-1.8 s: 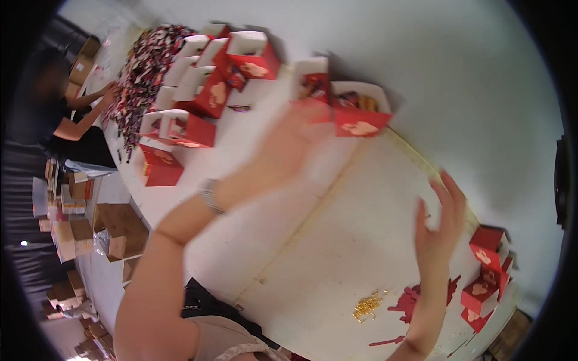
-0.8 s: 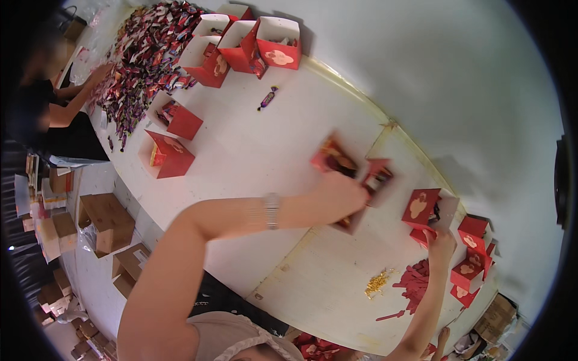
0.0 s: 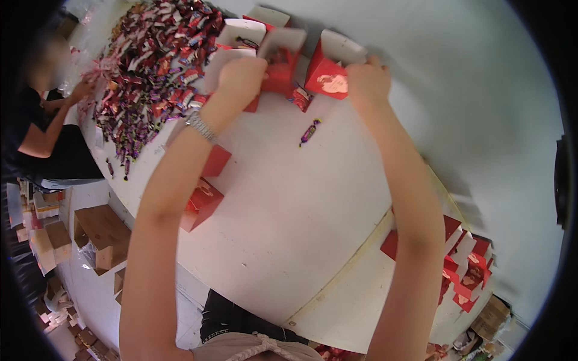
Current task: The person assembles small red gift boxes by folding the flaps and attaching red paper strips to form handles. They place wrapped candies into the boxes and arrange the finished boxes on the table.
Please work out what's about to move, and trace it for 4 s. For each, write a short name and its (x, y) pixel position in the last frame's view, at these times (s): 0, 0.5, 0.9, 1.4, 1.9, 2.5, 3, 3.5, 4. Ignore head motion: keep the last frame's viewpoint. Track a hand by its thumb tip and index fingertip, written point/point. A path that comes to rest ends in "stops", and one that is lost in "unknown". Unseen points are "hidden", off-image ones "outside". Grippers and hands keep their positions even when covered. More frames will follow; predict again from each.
red gift box: (201, 203) (201, 203) (201, 203) (201, 217) (310, 264) (302, 259) (302, 259) (296, 257) (310, 293)
red gift box: (228, 77) (342, 226) (357, 245) stops
red gift box: (212, 158) (212, 158) (212, 158) (189, 166) (287, 203) (311, 214) stops
red gift box: (334, 65) (420, 195) hidden hidden hidden hidden hidden hidden hidden
red gift box: (282, 60) (384, 213) (397, 230) stops
red gift box: (240, 36) (240, 36) (240, 36) (298, 82) (360, 198) stops
red gift box: (268, 18) (268, 18) (268, 18) (326, 34) (356, 166) hidden hidden (388, 217) hidden
purple wrapped candy: (310, 133) (310, 133) (310, 133) (310, 133) (310, 133) (201, 88) hidden hidden hidden
red candy packet: (301, 98) (301, 98) (301, 98) (301, 98) (301, 98) (265, 71) (237, 51) hidden hidden
left hand: (264, 77)/(260, 77) (359, 246)/(362, 235) (212, 193)/(218, 164) (190, 197)/(188, 194) (291, 240)/(300, 232) (225, 127)/(229, 116) (166, 142)/(162, 131) (285, 279)/(274, 226) (298, 289)/(293, 266)
right hand: (357, 78)/(356, 74) (431, 216)/(430, 210) (295, 50)/(295, 41) (338, 65)/(341, 64) (357, 157)/(348, 147) (209, 94)/(215, 90) (253, 62)/(267, 61) (357, 294)/(356, 290) (315, 303)/(333, 301)

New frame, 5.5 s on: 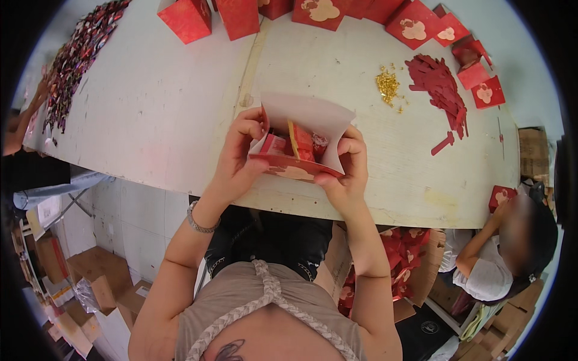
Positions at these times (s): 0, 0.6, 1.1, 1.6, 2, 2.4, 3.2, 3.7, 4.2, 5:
red gift box: (300, 140) (302, 153) (298, 163) (294, 175) (317, 118) (312, 124) (320, 133) (330, 140) (328, 132) (308, 134)
dark red handle strip: (443, 143) (443, 143) (443, 143) (443, 143) (443, 143) (450, 122) (368, 250) (326, 147) (329, 73) (327, 159)
left hand: (271, 160)/(261, 133) (289, 117)/(283, 118) (294, 122)/(297, 116) (284, 136)/(291, 130) (305, 132)/(310, 99) (293, 101)/(292, 88) (313, 105)/(311, 97) (318, 117)/(320, 105) (321, 109)/(319, 97) (314, 119)/(323, 111)
right hand: (305, 179)/(334, 152) (325, 130)/(333, 127) (324, 132)/(325, 120) (327, 147)/(321, 144) (329, 139)/(345, 122) (435, 136)/(431, 120) (382, 228)/(382, 219) (343, 112)/(349, 102) (403, 111)/(405, 107) (320, 141)/(333, 130)

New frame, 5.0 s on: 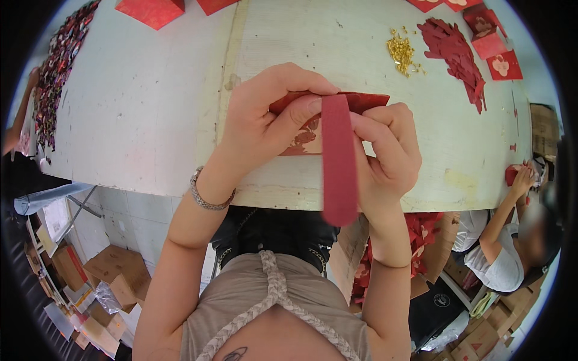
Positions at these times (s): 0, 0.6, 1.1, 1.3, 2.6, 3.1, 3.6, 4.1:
red gift box: (312, 124) (323, 136) (296, 126) (314, 121) (317, 121) (316, 125) (321, 156) (321, 167)
dark red handle strip: (338, 158) (326, 45) (325, 81) (306, 109) (291, 155) (297, 145) (321, 122) (329, 143)
small gold fastener: hidden hidden (303, 137) hidden hidden (313, 143) hidden hidden
left hand: (318, 103)/(329, 91) (320, 104)/(312, 96) (286, 54)/(330, 39) (299, 95)/(314, 80) (288, 152)/(307, 130) (293, 148)/(302, 132) (298, 139)/(305, 127) (307, 156)/(316, 139)
right hand: (328, 129)/(344, 117) (319, 131)/(341, 119) (308, 149)/(332, 138) (311, 156)/(331, 145) (314, 159)/(332, 143) (310, 156)/(330, 144) (310, 144)/(337, 142) (321, 159)/(342, 145)

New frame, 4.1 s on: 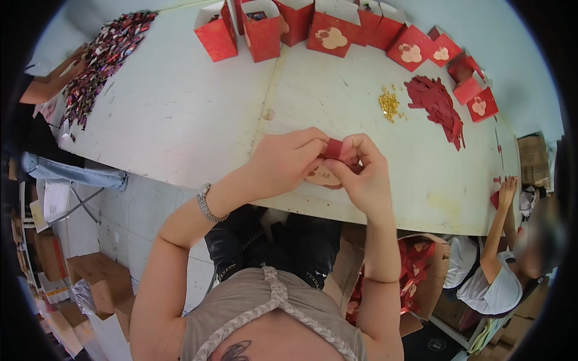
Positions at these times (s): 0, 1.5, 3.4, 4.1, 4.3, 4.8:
red gift box: (262, 31) (318, 153) (326, 126) (322, 131) stops
dark red handle strip: hidden hidden (398, 122) (319, 113) (319, 105) (323, 114)
left hand: (317, 165)/(325, 151) (299, 125)/(295, 122) (330, 100)/(336, 97) (331, 102)/(331, 88) (332, 102)/(331, 86) (331, 104)/(334, 90)
right hand: (327, 166)/(341, 157) (336, 129)/(340, 127) (392, 106)/(393, 94) (410, 117)/(410, 109) (410, 123)/(409, 120) (404, 120)/(403, 117)

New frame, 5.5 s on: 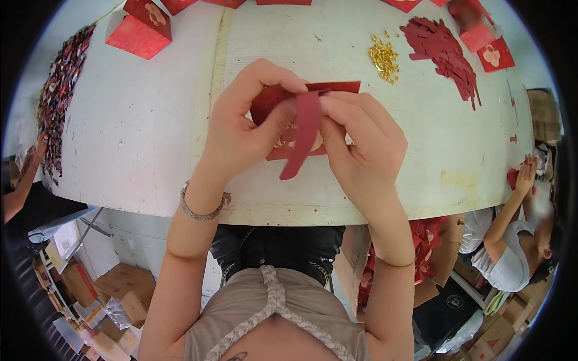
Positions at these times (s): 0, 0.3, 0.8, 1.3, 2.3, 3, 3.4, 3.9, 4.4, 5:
red gift box: (298, 119) (294, 126) (305, 131) (314, 131) (303, 140) (287, 133) (303, 125) (304, 121) (304, 124) (282, 120)
dark red handle strip: (304, 131) (317, 142) (346, 152) (341, 153) (307, 57) (287, 91) (278, 107) (269, 133) (270, 134) (282, 153)
small gold fastener: hidden hidden hidden (314, 111) hidden (284, 134) (299, 117) (298, 119) (299, 121) (294, 125)
left hand: (291, 103)/(297, 88) (299, 120)/(295, 100) (303, 120)/(303, 105) (307, 125)/(305, 116) (283, 111)/(308, 100) (264, 60)/(287, 49) (278, 101)/(278, 101) (266, 118)/(279, 108) (260, 124)/(277, 111) (294, 150)/(285, 123)
right hand: (319, 118)/(324, 104) (319, 128)/(321, 116) (323, 134)/(320, 122) (318, 125)/(332, 117) (305, 125)/(326, 105) (291, 139)/(321, 113) (294, 138)/(335, 123) (298, 138)/(331, 129) (301, 140)/(328, 127) (297, 147)/(304, 134)

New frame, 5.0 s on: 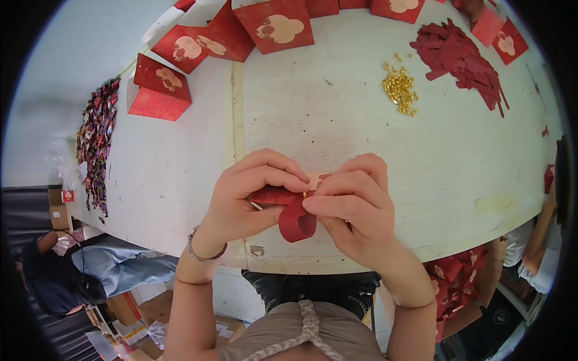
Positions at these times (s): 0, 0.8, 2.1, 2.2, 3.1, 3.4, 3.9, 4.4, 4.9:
red gift box: (294, 190) (318, 216) hidden hidden hidden hidden hidden hidden hidden
red gift box: (159, 89) (159, 89) (292, 137) (296, 134) (334, 169) (335, 175) (332, 199) (335, 191) (313, 127)
dark red handle strip: (296, 221) (321, 185) hidden hidden hidden hidden hidden hidden hidden
left hand: (308, 216)/(297, 190) (303, 202)/(298, 195) (254, 210)/(221, 182) (249, 200)/(224, 173) (270, 177)/(264, 170) (278, 177)/(277, 158) (273, 185)/(286, 184) (272, 198)/(283, 185) (333, 203)/(320, 168)
right hand: (311, 212)/(312, 205) (314, 200)/(330, 199) (296, 209)/(311, 157) (299, 198)/(317, 150) (314, 165)/(327, 165) (318, 168)/(326, 164) (331, 177)/(315, 176) (317, 195)/(313, 180) (340, 196)/(340, 165)

